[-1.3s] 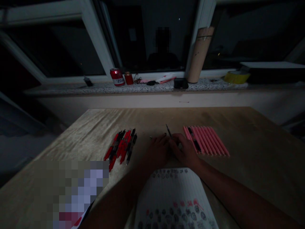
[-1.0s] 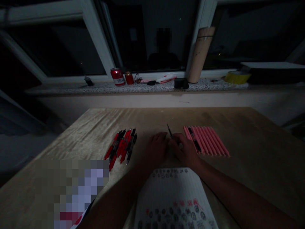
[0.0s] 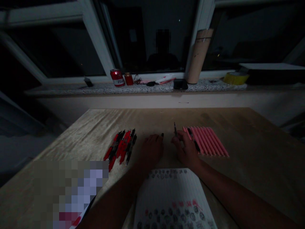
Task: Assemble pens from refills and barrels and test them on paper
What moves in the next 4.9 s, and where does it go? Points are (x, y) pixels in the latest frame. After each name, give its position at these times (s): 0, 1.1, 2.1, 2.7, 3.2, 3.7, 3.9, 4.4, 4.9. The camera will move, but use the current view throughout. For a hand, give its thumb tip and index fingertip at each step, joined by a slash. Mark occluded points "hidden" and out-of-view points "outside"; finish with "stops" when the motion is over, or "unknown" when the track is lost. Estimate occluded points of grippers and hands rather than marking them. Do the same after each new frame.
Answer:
black pen barrel with refill: (176, 135) (177, 137) (175, 137) (175, 137) (175, 138) (174, 143) stops
short black pen grip sleeve: (163, 135) (160, 137) (160, 137) (161, 137) (163, 134) (159, 130) stops
left hand: (162, 143)/(163, 139) (153, 141)/(156, 139) (155, 139)/(159, 134) (160, 139)/(161, 138) (161, 135)/(164, 132) (155, 127)/(160, 127) (154, 127)/(159, 127) (155, 131)/(157, 128) (157, 134)/(155, 132)
right hand: (175, 140)/(174, 134) (175, 140)/(174, 134) (173, 140)/(173, 136) (173, 141)/(173, 135) (173, 141)/(172, 136) (171, 146)/(168, 140) stops

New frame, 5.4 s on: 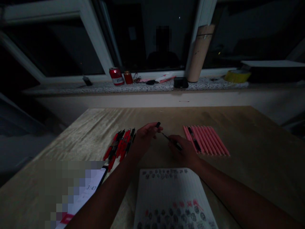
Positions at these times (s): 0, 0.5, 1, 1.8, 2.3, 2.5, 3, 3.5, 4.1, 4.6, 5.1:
short black pen grip sleeve: (158, 125) (157, 126) (156, 125) (159, 127) (161, 130) (164, 132) (165, 134) (167, 136) stops
left hand: (158, 128)/(159, 125) (159, 129)/(160, 128) (158, 128)/(159, 129) (162, 130)/(161, 130) (164, 133)/(164, 132) (167, 137)/(168, 134) (162, 132)/(163, 130) (163, 133)/(165, 134) (155, 132)/(155, 127) (148, 144)/(148, 143) (150, 148)/(148, 147)

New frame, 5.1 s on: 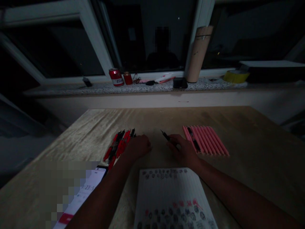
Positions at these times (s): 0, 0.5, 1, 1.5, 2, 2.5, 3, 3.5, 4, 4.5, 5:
small clear pen tip cone: (150, 144) (150, 144) (150, 144) (150, 144) hidden hidden hidden (156, 141) (156, 134) (156, 131) hidden
left hand: (150, 148)/(148, 147) (153, 148)/(155, 147) (158, 137)/(159, 135) (157, 132)/(159, 130) (159, 135)/(161, 133) (160, 137)/(162, 134) (152, 145)/(154, 140) (155, 143)/(157, 142) (156, 134)/(157, 132) (155, 133)/(155, 131) (147, 140)/(148, 140)

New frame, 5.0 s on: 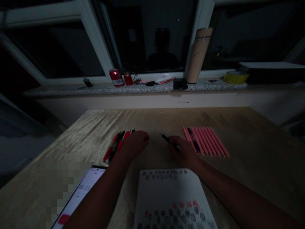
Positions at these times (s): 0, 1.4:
left hand: (147, 140)/(149, 141) (153, 145)/(151, 144)

